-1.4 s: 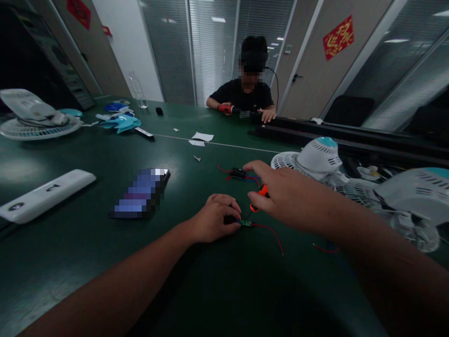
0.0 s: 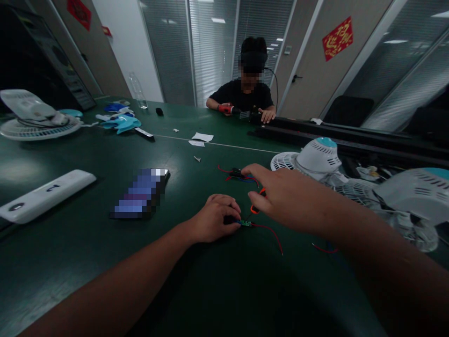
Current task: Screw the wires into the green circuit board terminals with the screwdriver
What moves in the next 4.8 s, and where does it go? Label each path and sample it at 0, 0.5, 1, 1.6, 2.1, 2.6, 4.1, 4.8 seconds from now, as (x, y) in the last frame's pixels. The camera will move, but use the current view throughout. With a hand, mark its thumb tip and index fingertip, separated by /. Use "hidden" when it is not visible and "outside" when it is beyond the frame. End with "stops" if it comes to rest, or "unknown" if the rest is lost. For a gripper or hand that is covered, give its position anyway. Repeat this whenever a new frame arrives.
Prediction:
right hand: (250, 191)/(242, 173) (250, 193)/(242, 170) (250, 194)/(242, 170) (249, 196)/(243, 171) (244, 186)/(250, 179) (250, 189)/(244, 173) (243, 182)/(247, 174) (249, 189)/(243, 170)

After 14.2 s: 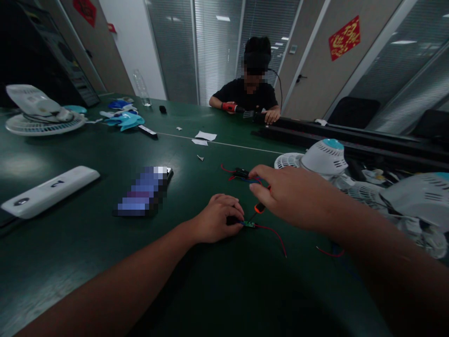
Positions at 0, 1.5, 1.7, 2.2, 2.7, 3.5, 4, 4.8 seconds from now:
right hand: (252, 183)/(250, 179) (249, 196)/(248, 174) (246, 185)/(252, 180) (253, 191)/(247, 172) (252, 195)/(245, 171) (243, 187)/(251, 176) (255, 188)/(250, 175) (253, 195)/(247, 170)

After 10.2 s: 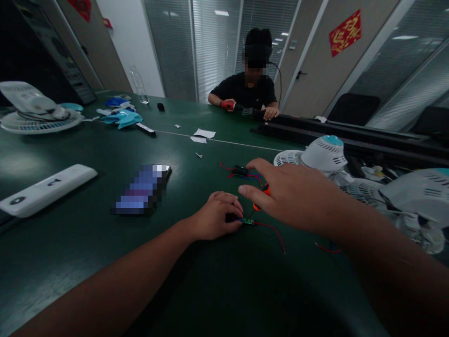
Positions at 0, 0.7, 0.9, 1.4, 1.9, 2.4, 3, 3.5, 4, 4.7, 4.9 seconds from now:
right hand: (245, 185)/(250, 170) (251, 187)/(247, 167) (251, 188)/(247, 169) (254, 192)/(246, 169) (252, 194)/(244, 167) (250, 194)/(249, 168) (255, 186)/(250, 171) (252, 191)/(246, 167) (252, 192)/(245, 167) (249, 191)/(246, 168) (250, 179)/(254, 180)

